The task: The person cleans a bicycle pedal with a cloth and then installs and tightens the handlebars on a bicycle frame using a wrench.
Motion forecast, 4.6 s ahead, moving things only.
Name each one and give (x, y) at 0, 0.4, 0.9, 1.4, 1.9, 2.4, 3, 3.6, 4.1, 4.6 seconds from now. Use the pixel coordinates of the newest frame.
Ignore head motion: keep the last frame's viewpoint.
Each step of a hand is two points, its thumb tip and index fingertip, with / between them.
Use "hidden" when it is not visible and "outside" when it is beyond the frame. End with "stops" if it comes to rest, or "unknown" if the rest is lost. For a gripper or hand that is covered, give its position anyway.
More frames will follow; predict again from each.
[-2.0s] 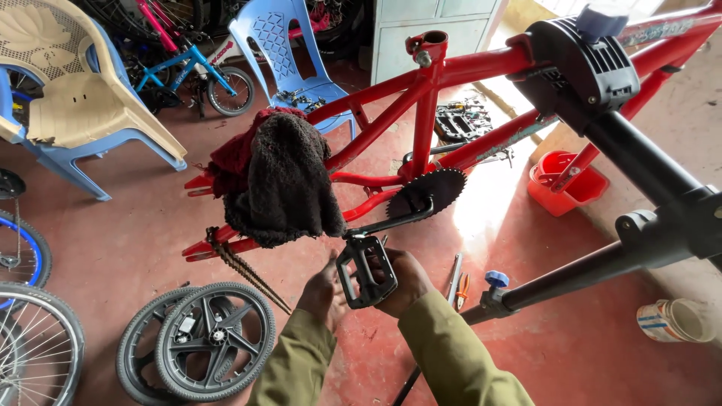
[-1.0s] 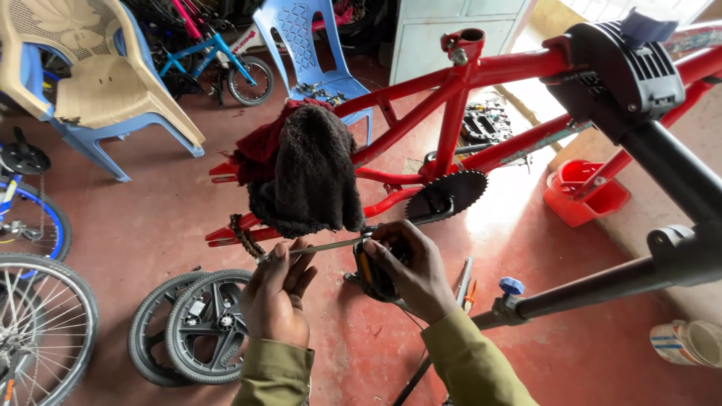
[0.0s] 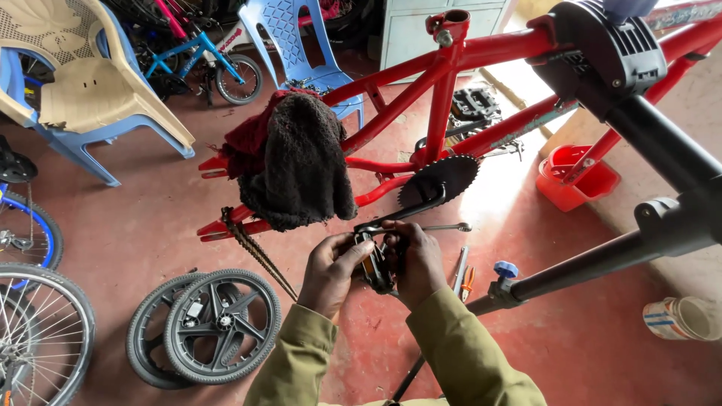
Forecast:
silver combination wrench: (429, 228) (420, 227) (424, 220) (429, 212) (397, 169) (358, 175) (399, 189) (434, 202) (327, 187) (342, 182)
left hand: (379, 238)/(367, 232) (373, 253)/(368, 238) (381, 269)/(369, 244) (376, 261)/(376, 255) (387, 248)/(375, 236) (388, 251)/(377, 241) (373, 226)/(370, 227) (373, 246)/(371, 237) (373, 248)/(368, 242) (370, 254)/(367, 245)
right hand: (397, 222)/(381, 224) (401, 224)/(409, 227) (396, 241)/(393, 247) (430, 206)/(416, 214) (376, 171)/(384, 193) (349, 195)/(357, 197) (386, 228)/(374, 239) (431, 199)/(415, 202) (326, 202)/(339, 208) (350, 210)/(351, 214)

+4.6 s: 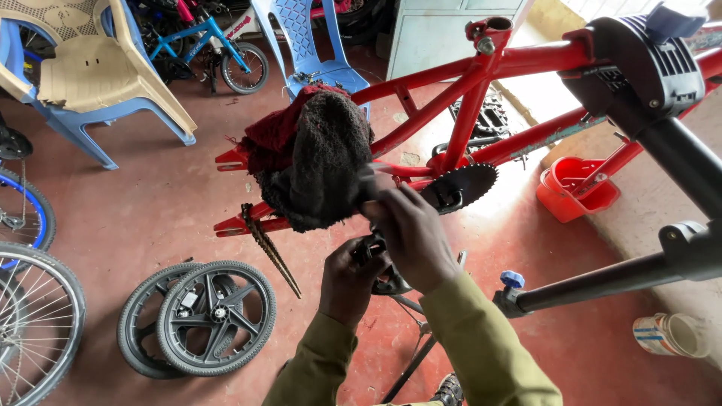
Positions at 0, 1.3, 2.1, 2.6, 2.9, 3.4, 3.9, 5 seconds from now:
silver combination wrench: (368, 180) (437, 232) (371, 243) (332, 250) (361, 249) (440, 224) stops
black bicycle pedal on crank arm: (381, 265) (390, 275) (390, 264) (387, 268) (395, 278) hidden hidden (434, 279)
left hand: (387, 255)/(384, 246) (391, 258)/(381, 254) (364, 252)/(366, 251) (315, 249)/(309, 253) (360, 240)/(348, 241) (442, 235)/(439, 234) (450, 228)/(435, 218) (441, 247)/(421, 243)
right hand: (374, 210)/(375, 213) (431, 228)/(416, 233) (382, 245)/(369, 253) (355, 259)/(380, 253) (368, 280)/(403, 264) (415, 283)/(429, 261) (424, 263)/(433, 254) (461, 191)/(457, 212)

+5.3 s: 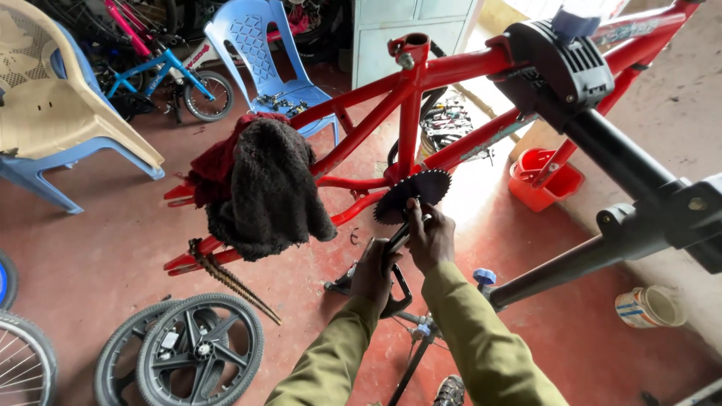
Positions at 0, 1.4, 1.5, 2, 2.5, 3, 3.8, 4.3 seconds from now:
silver combination wrench: (406, 235) (410, 233) (412, 234) (386, 229) (313, 194) (220, 151) (404, 169) (359, 251)
dark brown and maroon cloth: (259, 184) (259, 184) (259, 184) (259, 184) (259, 186) (274, 174) (421, 184) (421, 231)
left hand: (403, 249)/(392, 244) (413, 237)/(401, 237) (410, 241)/(398, 240) (381, 240)/(383, 230) (221, 240)/(209, 208) (244, 156)/(236, 164) (449, 150)/(446, 161) (384, 241)/(383, 243)
right hand: (411, 199)/(410, 224) (412, 211)/(414, 227) (401, 223)/(414, 238) (381, 211)/(379, 228) (275, 251)/(295, 186) (293, 217)/(280, 180) (473, 199)/(487, 162) (478, 236)/(454, 242)

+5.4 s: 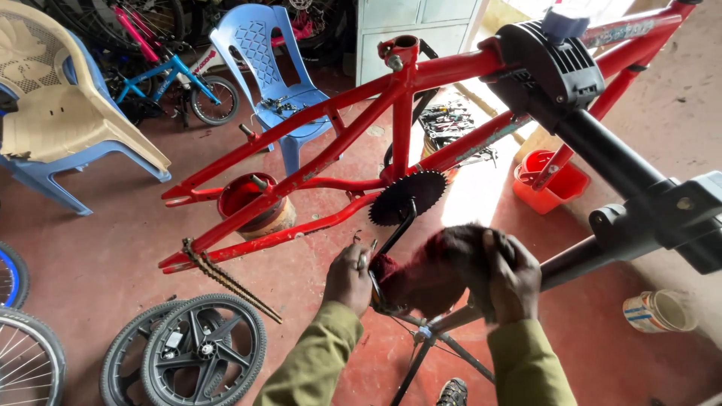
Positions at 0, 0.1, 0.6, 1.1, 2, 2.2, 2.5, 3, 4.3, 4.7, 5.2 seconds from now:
silver combination wrench: (365, 268) (371, 256) (385, 255) (365, 264) (370, 261) (372, 259) (365, 257) (376, 260) stops
dark brown and maroon cloth: (442, 268) (440, 241) (417, 216) (436, 206) (432, 228) (418, 237) (386, 259) (400, 246) (395, 246) (381, 251) (392, 246)
left hand: (363, 257)/(372, 259) (378, 241)/(384, 246) (394, 246)/(395, 245) (382, 265)/(376, 257) (382, 261)/(385, 259) (380, 256)/(384, 257) (370, 255)/(380, 250) (390, 257)/(389, 253) (387, 256)/(384, 251) stops
right hand: (483, 237)/(482, 247) (472, 216)/(474, 206) (401, 200)/(426, 164) (479, 160)/(486, 162) (421, 221)/(433, 210) (402, 240)/(405, 232) (397, 243)/(404, 238) (424, 216)/(405, 221) (398, 211)/(388, 219) (396, 222)/(388, 221) (403, 231)/(404, 225)

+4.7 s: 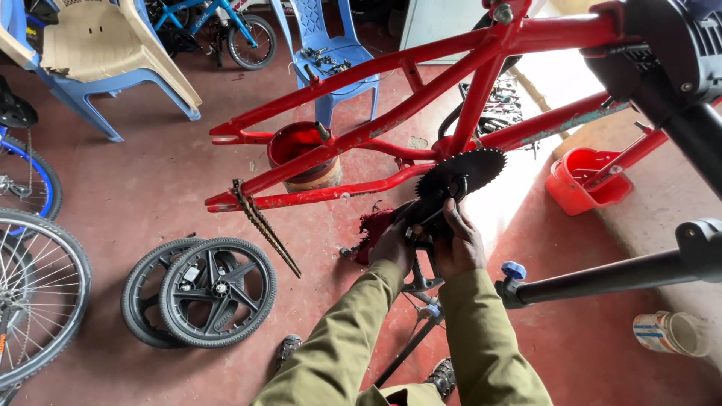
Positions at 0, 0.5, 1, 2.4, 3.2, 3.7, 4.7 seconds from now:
silver combination wrench: (410, 232) (409, 234) (410, 236) (403, 223) (442, 204) (436, 194) (396, 205)
dark brown and maroon cloth: (413, 224) (423, 222) (456, 244) (457, 264) (456, 238) (463, 236) (455, 236)
black bicycle pedal on crank arm: (421, 268) (424, 268) (425, 268) (428, 269) hidden hidden (387, 260)
left hand: (418, 229)/(413, 226) (416, 234)/(412, 228) (413, 235)/(423, 240) (416, 231)/(417, 234) (458, 202)/(450, 196) (454, 186)/(447, 195) (410, 192)/(408, 204)
right hand: (445, 197)/(434, 194) (448, 207)/(448, 201) (471, 194)/(474, 197) (462, 197)/(465, 189) (460, 193)/(463, 195) (453, 203)/(456, 192) (474, 202)/(482, 201)

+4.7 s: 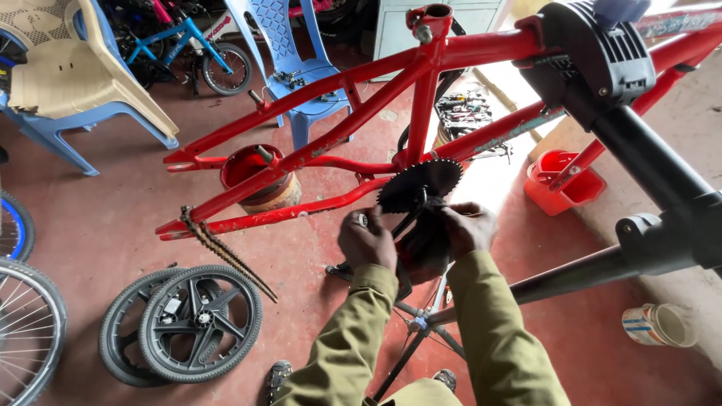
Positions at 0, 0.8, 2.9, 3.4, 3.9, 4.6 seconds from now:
silver combination wrench: (362, 220) (366, 225) hidden (585, 115) hidden hidden
dark brown and maroon cloth: (423, 246) (406, 250) (524, 125) (663, 130) outside outside
left hand: (374, 206)/(374, 218) (382, 213)/(375, 222) (503, 233)/(461, 158) (648, 112)/(634, 92) outside/(703, 77) (666, 115)/(655, 100)
right hand: (439, 211)/(447, 209) (417, 228)/(421, 224) (613, 35)/(634, 106) outside outside outside/(711, 94)

